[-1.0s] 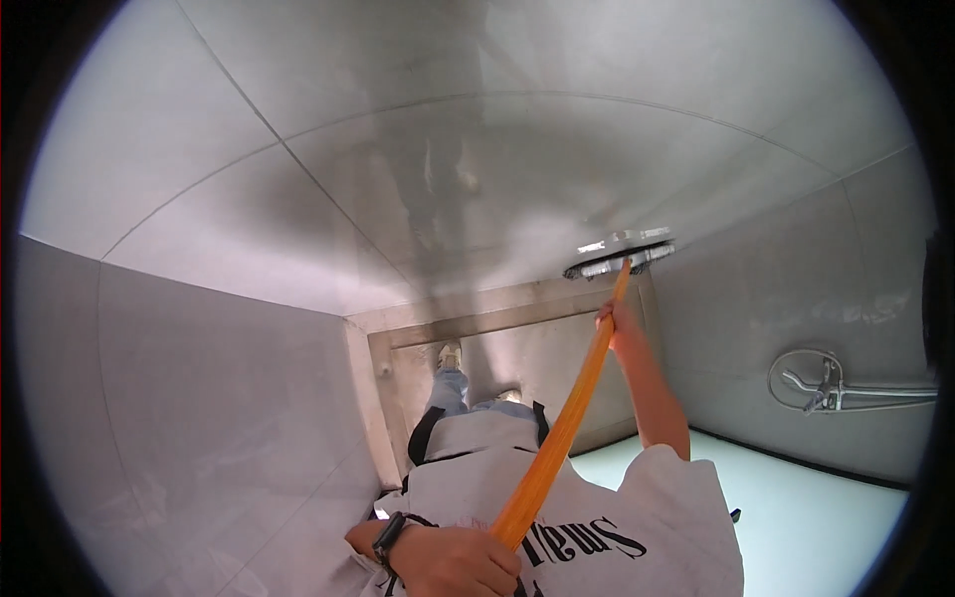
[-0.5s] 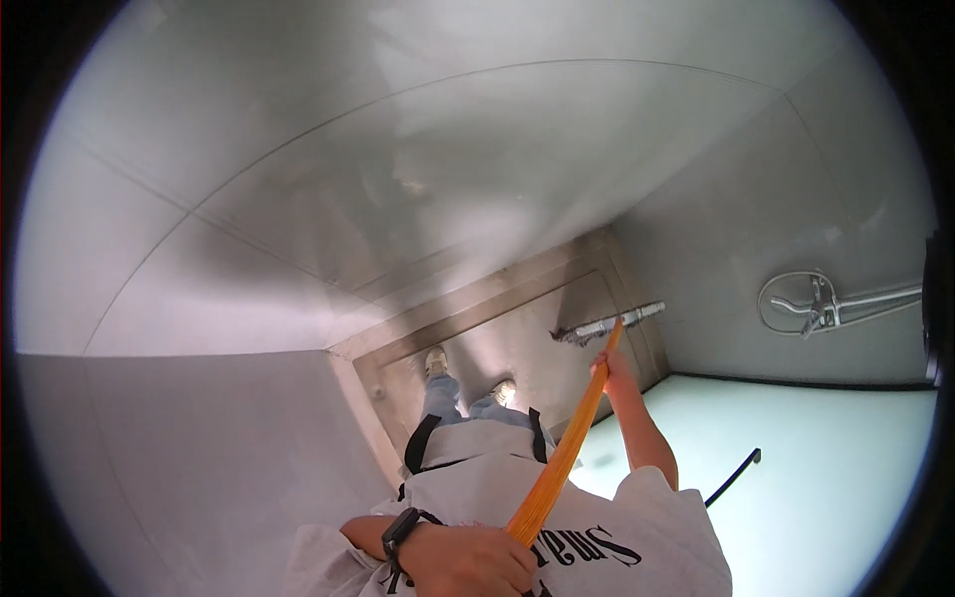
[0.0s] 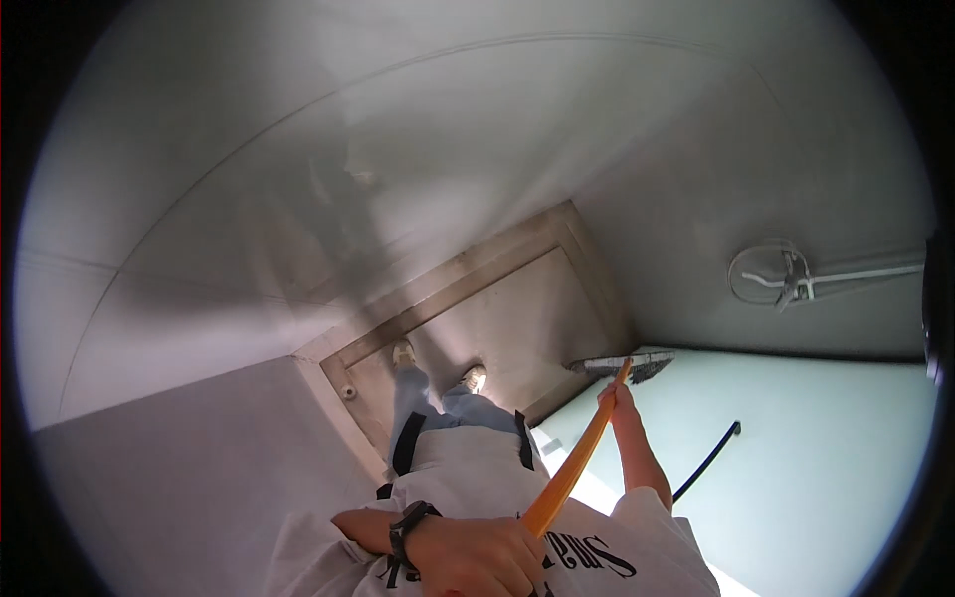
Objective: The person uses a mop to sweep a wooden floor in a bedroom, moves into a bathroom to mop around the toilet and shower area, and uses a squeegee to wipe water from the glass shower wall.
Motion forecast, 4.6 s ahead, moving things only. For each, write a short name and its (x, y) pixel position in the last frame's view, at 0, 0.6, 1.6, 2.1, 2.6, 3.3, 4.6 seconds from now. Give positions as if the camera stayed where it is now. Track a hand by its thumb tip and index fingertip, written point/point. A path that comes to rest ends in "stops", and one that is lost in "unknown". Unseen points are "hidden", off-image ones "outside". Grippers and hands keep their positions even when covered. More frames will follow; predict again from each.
broom with orange wooden handle: (598, 424) (545, 367) (607, 449) (609, 470) (547, 485) (523, 536) outside
right hand: (611, 380)/(615, 385) (562, 280)/(567, 284) (586, 403)/(587, 406) (580, 421)/(579, 424) (543, 431)/(540, 434) (507, 487)/(506, 486) (554, 596)/outside

